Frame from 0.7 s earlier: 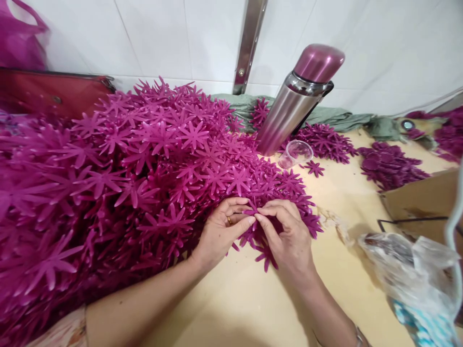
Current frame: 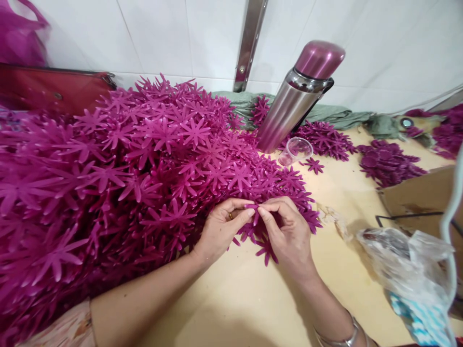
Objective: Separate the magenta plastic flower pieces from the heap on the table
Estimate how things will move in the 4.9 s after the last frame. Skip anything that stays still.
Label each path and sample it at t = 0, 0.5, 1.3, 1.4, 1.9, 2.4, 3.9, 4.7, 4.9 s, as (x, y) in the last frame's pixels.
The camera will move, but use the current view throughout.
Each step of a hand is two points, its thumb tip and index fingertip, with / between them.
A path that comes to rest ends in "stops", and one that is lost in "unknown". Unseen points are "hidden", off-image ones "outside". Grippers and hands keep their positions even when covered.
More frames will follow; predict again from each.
right hand: (262, 208)/(260, 212) (258, 210)/(259, 208) (263, 206)/(264, 205) (265, 205)/(266, 202) (262, 209)/(262, 213) (260, 211)/(259, 209) (259, 211)/(258, 207) (259, 213)/(255, 210) (259, 212)/(256, 210)

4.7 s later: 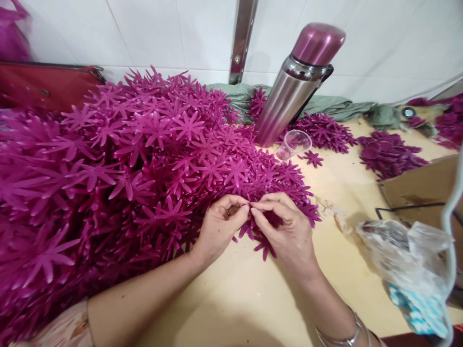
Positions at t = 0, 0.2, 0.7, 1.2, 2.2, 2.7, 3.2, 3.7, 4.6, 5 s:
magenta plastic flower piece: (250, 206) (251, 204) (253, 206) (252, 207) (250, 211) (248, 203) (245, 197) hidden hidden hidden
magenta plastic flower piece: hidden hidden hidden hidden hidden hidden (264, 200) (268, 201) (256, 208) (254, 205)
left hand: (250, 207)/(248, 207) (254, 208)/(249, 207) (252, 209)/(251, 208) (250, 211)/(247, 215) (249, 205)/(243, 214) (237, 193)/(236, 200) (238, 193)/(233, 185) (252, 207)/(256, 196) (249, 205)/(246, 208) (246, 201)/(251, 199)
right hand: (255, 208)/(251, 206) (256, 208)/(252, 206) (257, 210)/(253, 208) (257, 210)/(253, 204) (258, 215)/(254, 216) (322, 181)/(303, 185) (268, 205)/(272, 187) (274, 198)/(278, 185) (296, 190)/(293, 186) (273, 198)/(275, 196)

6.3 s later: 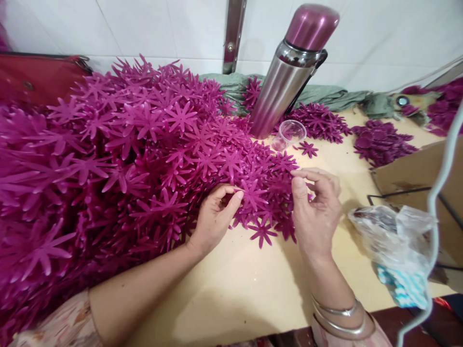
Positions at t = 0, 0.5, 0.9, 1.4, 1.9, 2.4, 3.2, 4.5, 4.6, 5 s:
magenta plastic flower piece: (251, 196) (243, 190) hidden hidden hidden hidden hidden hidden hidden hidden
magenta plastic flower piece: hidden (278, 177) (249, 194) (253, 197) (250, 193) (249, 192) (248, 189) (250, 198) (253, 197) (248, 192)
left hand: (241, 193)/(243, 196) (242, 193)/(237, 177) (251, 201)/(243, 187) (252, 202)/(247, 197) (251, 201)/(246, 195) (244, 194)/(242, 194) (241, 193)/(241, 189) (245, 195)/(244, 201) (243, 194)/(242, 199) (239, 189)/(237, 196)
right hand: (291, 179)/(290, 177) (283, 180)/(287, 176) (255, 193)/(254, 190) (258, 191)/(256, 193) (254, 194)/(253, 196) (274, 184)/(276, 186) (281, 184)/(282, 171) (257, 192)/(256, 196) (269, 186)/(266, 191) (270, 187)/(277, 178)

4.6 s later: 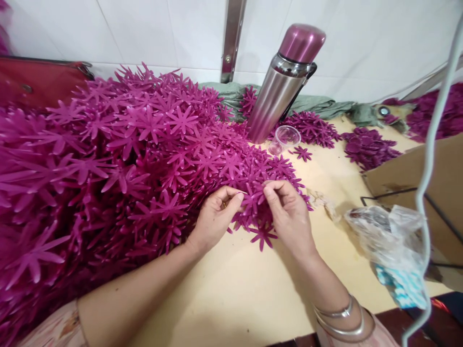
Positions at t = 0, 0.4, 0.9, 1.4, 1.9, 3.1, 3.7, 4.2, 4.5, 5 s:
magenta plastic flower piece: (253, 198) (248, 193) (250, 199) (248, 199) (246, 199) (243, 194) hidden hidden hidden hidden
magenta plastic flower piece: hidden hidden hidden hidden hidden (277, 186) (273, 186) (251, 195) stops
left hand: (244, 195)/(243, 201) (240, 190)/(238, 197) (248, 197)/(246, 199) (246, 195)/(244, 201) (246, 195)/(243, 202) (236, 192)/(232, 189) (244, 198)/(252, 195) (247, 197)/(248, 198) (243, 193)/(243, 199) (243, 194)/(243, 199)
right hand: (268, 187)/(266, 192) (270, 187)/(277, 179) (256, 195)/(254, 201) (254, 196)/(254, 204) (249, 197)/(252, 199) (287, 180)/(289, 185) (279, 181)/(283, 177) (256, 193)/(263, 194) (283, 178)/(284, 180) (281, 181)/(285, 172)

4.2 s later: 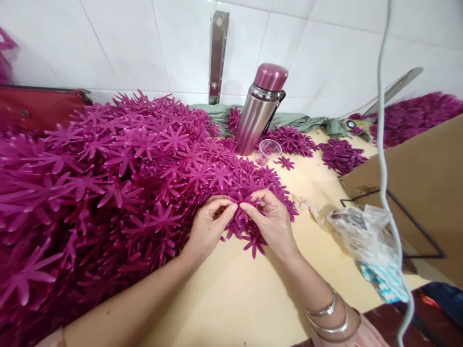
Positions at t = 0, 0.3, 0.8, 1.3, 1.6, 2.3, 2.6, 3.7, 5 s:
left hand: (236, 205)/(237, 206) (232, 202)/(233, 207) (232, 202)/(233, 207) (232, 202)/(236, 198) (231, 205)/(235, 198) (231, 205)/(231, 194) (234, 206)/(225, 187) (239, 208)/(231, 197) (224, 201)/(219, 191)
right hand: (243, 201)/(250, 202) (266, 186)/(267, 187) (264, 188)/(268, 180) (258, 193)/(258, 191) (258, 190)/(258, 192) (271, 187)/(272, 183) (238, 205)/(241, 199) (241, 203)/(241, 208) (264, 190)/(268, 187)

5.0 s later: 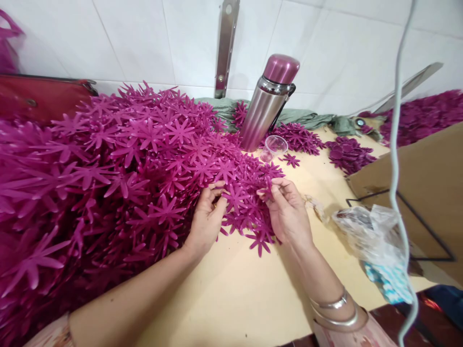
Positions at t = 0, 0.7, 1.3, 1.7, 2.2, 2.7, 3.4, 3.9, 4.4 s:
left hand: (229, 196)/(224, 185) (233, 196)/(228, 187) (243, 204)/(239, 190) (249, 208)/(246, 201) (239, 200)/(238, 194) (240, 202)/(238, 192) (246, 205)/(245, 205) (237, 197)/(233, 197) (240, 202)/(233, 191)
right hand: (269, 186)/(273, 183) (261, 193)/(261, 177) (251, 195)/(253, 191) (252, 195)/(250, 200) (282, 184)/(281, 182) (247, 198)/(250, 198) (254, 195)/(259, 215) (270, 184)/(262, 196) (267, 186)/(266, 187)

